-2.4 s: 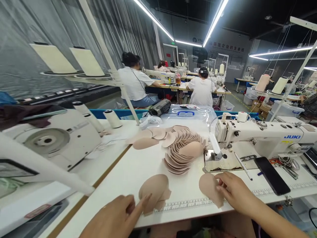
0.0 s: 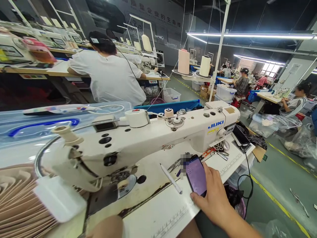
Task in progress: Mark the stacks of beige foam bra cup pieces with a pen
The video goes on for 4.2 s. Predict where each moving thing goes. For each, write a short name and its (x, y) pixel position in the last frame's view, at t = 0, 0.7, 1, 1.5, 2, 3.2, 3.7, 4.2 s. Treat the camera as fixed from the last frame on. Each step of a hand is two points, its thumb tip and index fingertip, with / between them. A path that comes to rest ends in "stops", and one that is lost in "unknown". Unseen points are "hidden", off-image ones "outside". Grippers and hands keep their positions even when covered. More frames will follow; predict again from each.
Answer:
black smartphone: (196, 175) (202, 179) stops
stack of beige foam cup pieces: (106, 229) (106, 229) outside outside hidden hidden hidden hidden
right hand: (196, 194)/(202, 164) (170, 228)/(161, 218) outside outside outside outside outside outside

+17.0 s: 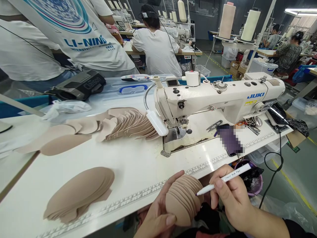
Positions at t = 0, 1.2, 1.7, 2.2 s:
white marking pen: (224, 179) (219, 175) (216, 176) (215, 180)
right hand: (216, 180)/(211, 189) (218, 170)/(213, 181) (215, 172)/(211, 183) (211, 176)/(207, 187)

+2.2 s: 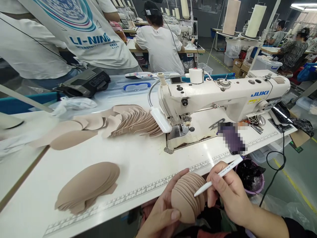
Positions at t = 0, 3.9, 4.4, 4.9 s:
white marking pen: (218, 177) (222, 165) (222, 169) (220, 172)
right hand: (215, 173)/(210, 183) (221, 160)/(217, 170) (221, 163)/(217, 174) (218, 169)/(215, 179)

